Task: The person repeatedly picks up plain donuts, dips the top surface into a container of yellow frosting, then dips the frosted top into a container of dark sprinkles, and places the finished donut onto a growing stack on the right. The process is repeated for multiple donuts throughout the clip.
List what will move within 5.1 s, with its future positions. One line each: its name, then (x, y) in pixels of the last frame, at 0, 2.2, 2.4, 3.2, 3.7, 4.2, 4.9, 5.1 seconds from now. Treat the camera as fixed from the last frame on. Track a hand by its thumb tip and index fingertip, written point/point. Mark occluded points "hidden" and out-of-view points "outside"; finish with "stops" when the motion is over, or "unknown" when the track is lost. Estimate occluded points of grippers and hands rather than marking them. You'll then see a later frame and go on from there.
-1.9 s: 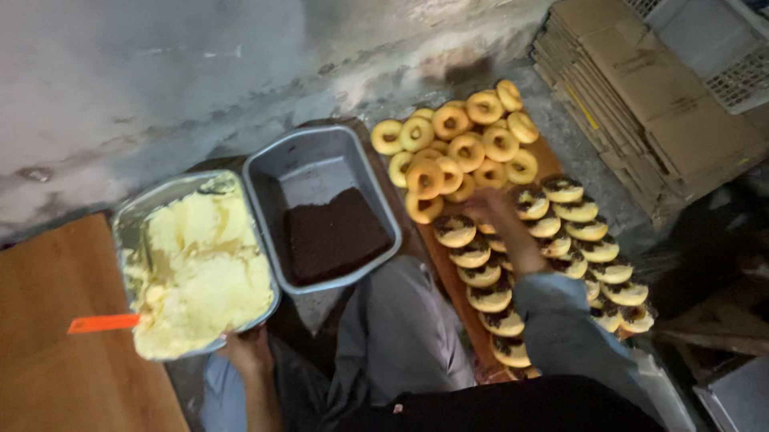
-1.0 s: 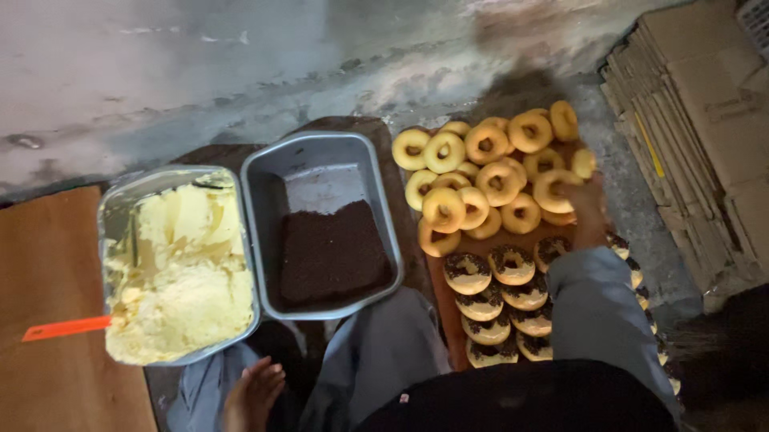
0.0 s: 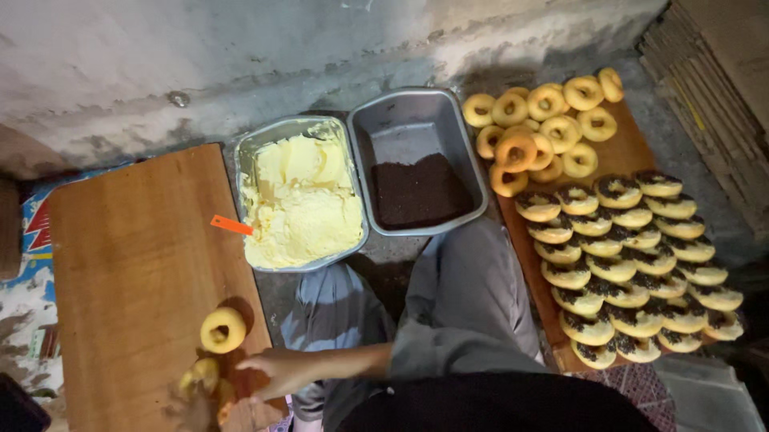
bunch of plain donuts: (213, 360) (229, 351) stops
bunch of plain donuts: (595, 98) (613, 92) (620, 106) (207, 368) (221, 343) stops
right hand: (257, 403)/(239, 365) (598, 93)/(624, 77) (561, 118)/(584, 100) (242, 397)/(202, 384) (514, 206)/(513, 201) (588, 159)/(597, 157) (516, 244)/(519, 245) (508, 250)/(517, 245)

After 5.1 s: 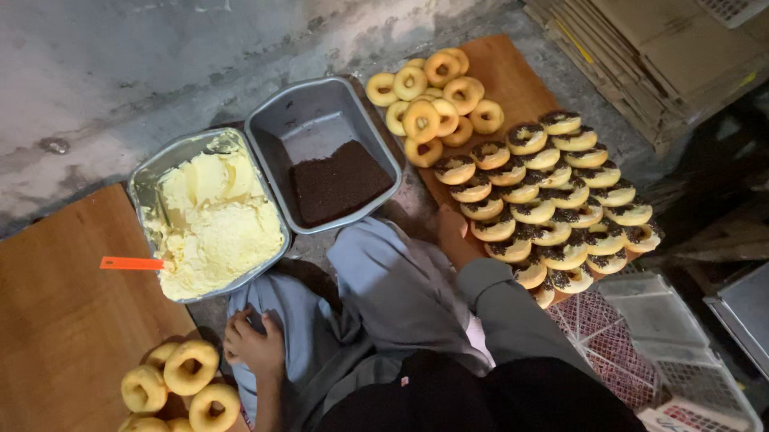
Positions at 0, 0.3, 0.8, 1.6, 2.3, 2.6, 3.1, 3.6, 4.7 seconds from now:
wooden board with donuts: (509, 166) (514, 168) (504, 180) (514, 172) (516, 175) (509, 177) stops
ring donut: (487, 116) (487, 116) (487, 116) (487, 116) (491, 130) (495, 117) (393, 255) (238, 248) (236, 284)
ring donut: (461, 95) (461, 95) (461, 95) (455, 110) (482, 121) (501, 110) (357, 266) (266, 319) (255, 309)
left hand: (267, 316)/(248, 311) (267, 315)/(248, 311) (272, 315)/(253, 311) (423, 195)/(413, 190) (425, 187)/(422, 182) (432, 213)/(431, 204) (353, 265)/(349, 259) (229, 327)/(247, 308) (224, 321)/(243, 297)
right hand: (440, 218)/(447, 211) (446, 219)/(452, 213) (441, 239)/(444, 238) (427, 108)/(455, 95) (480, 104)/(497, 100) (495, 104)/(512, 97) (395, 229)/(380, 237) (246, 278)/(227, 266) (240, 310)/(226, 298)

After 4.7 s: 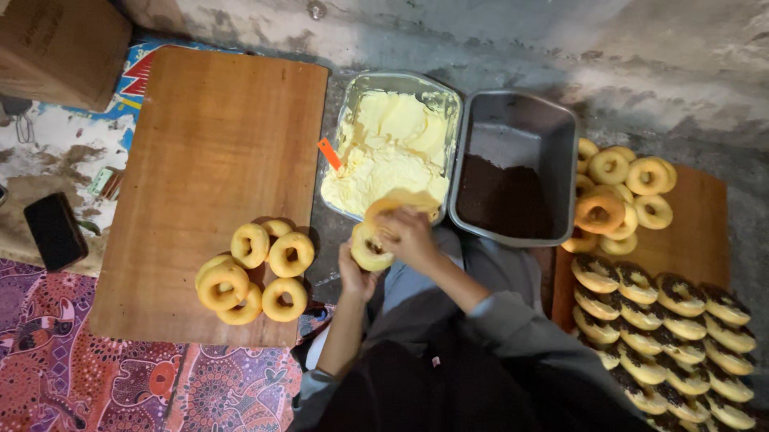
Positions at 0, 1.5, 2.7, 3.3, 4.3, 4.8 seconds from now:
ring donut: (389, 220) (468, 216) (635, 257) (722, 274) (728, 281) (728, 281)
ring donut: (371, 246) (430, 233) (412, 254) (421, 260) (501, 209) (680, 254)
left hand: (349, 239)/(372, 230) (408, 227)/(431, 219) (396, 247)/(412, 240) (410, 256)/(427, 246) (420, 249)/(434, 246) (414, 241)/(431, 235)
right hand: (377, 243)/(376, 225) (451, 238)/(461, 216) (663, 274)/(656, 256) (731, 285)/(747, 288) (499, 215)/(498, 200) (715, 266)/(708, 256)

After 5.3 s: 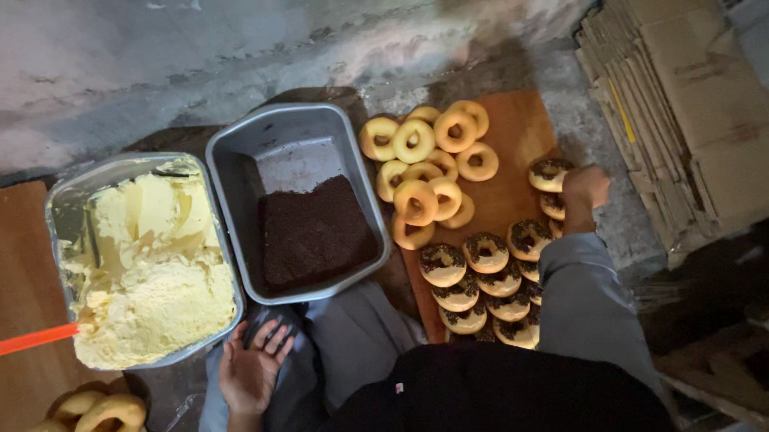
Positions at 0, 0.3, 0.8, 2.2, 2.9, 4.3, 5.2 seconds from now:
ring donut: (477, 161) (477, 161) (481, 167) (119, 370) (122, 394) (312, 247) (519, 219)
ring donut: (454, 131) (454, 131) (480, 161) (148, 391) (134, 398) (259, 345) (256, 340)
left hand: (224, 345)/(243, 323) (223, 344)/(243, 321) (222, 342)/(243, 318) (118, 397)/(141, 366) (122, 401)/(142, 367) (235, 346)/(258, 326) (226, 347)/(250, 325)
right hand: (581, 171)/(591, 166) (508, 146)/(521, 134) (487, 152)/(511, 141) (147, 384)/(123, 386) (148, 406)/(123, 395) (323, 255)/(311, 247) (527, 229)/(539, 216)

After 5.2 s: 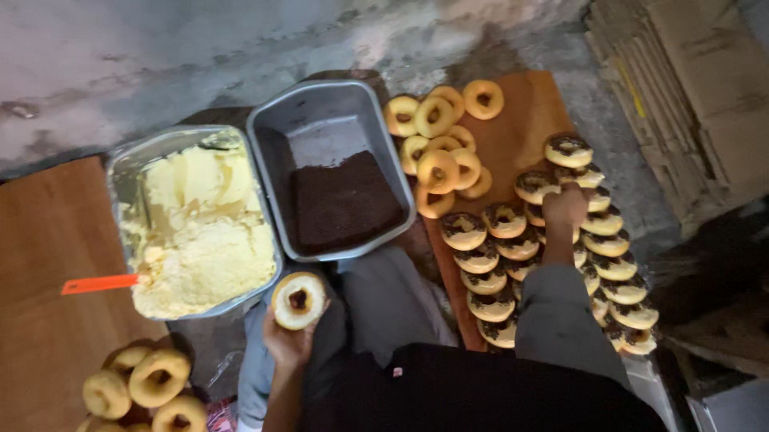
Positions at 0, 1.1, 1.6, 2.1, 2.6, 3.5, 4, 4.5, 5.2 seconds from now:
ring donut: (298, 300) (367, 219) (527, 166) stops
ring donut: (437, 172) (437, 172) (437, 172) (437, 172) (437, 172) (432, 176) (309, 279) (204, 293) (203, 288)
ring donut: (465, 168) (465, 168) (465, 168) (465, 168) (465, 168) (446, 172) (284, 304) (234, 356) (200, 352)
left hand: (269, 307)/(290, 289) (274, 305)/(295, 291) (271, 300)/(294, 285) (271, 298)/(296, 281) (271, 297)/(295, 280) (273, 294)/(295, 279) (263, 307)/(294, 279) (233, 361)/(226, 345) (174, 369)/(193, 340)
right hand: (545, 196)/(555, 184) (382, 207)/(370, 198) (548, 168)/(552, 159) (539, 181)/(560, 164) (515, 195)/(554, 166) (437, 172)/(463, 149) (320, 277)/(321, 257) (220, 314)/(212, 296) (215, 309)/(198, 299)

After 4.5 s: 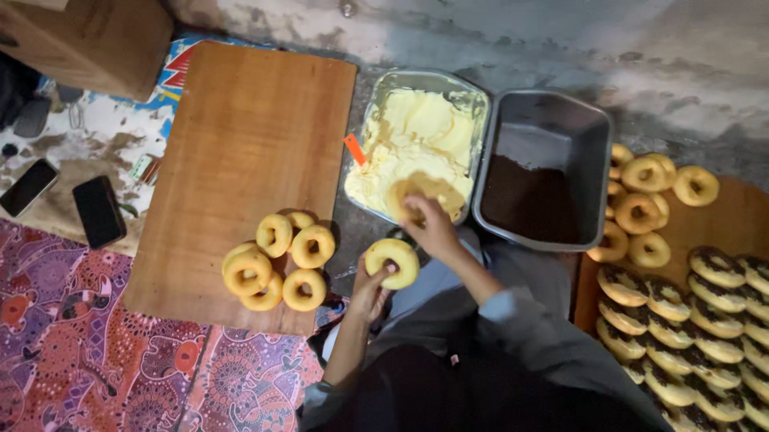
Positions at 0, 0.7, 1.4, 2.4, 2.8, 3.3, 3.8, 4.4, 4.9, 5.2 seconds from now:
ring donut: (412, 200) (412, 197) (458, 214) (608, 256) (742, 283) (752, 247) (766, 251) stops
ring donut: (392, 263) (369, 244) (417, 243) (444, 251) (443, 250) (454, 250) (515, 285) (523, 205) (680, 253) (727, 238)
left hand: (386, 267)/(382, 252) (340, 245)/(362, 233) (388, 226)/(415, 221) (416, 238)/(441, 236) (416, 236)/(438, 232) (425, 238)/(450, 231) (493, 255)/(509, 258) (447, 241)/(464, 243) (447, 234)/(468, 237) (456, 232)/(476, 236)
right hand: (404, 224)/(408, 207) (399, 219)/(395, 203) (448, 247)/(445, 222) (644, 264)/(631, 249) (767, 300)/outside outside (575, 265)/(553, 253) (517, 217)/(513, 201) (712, 269)/(705, 255) (744, 245)/(755, 244)

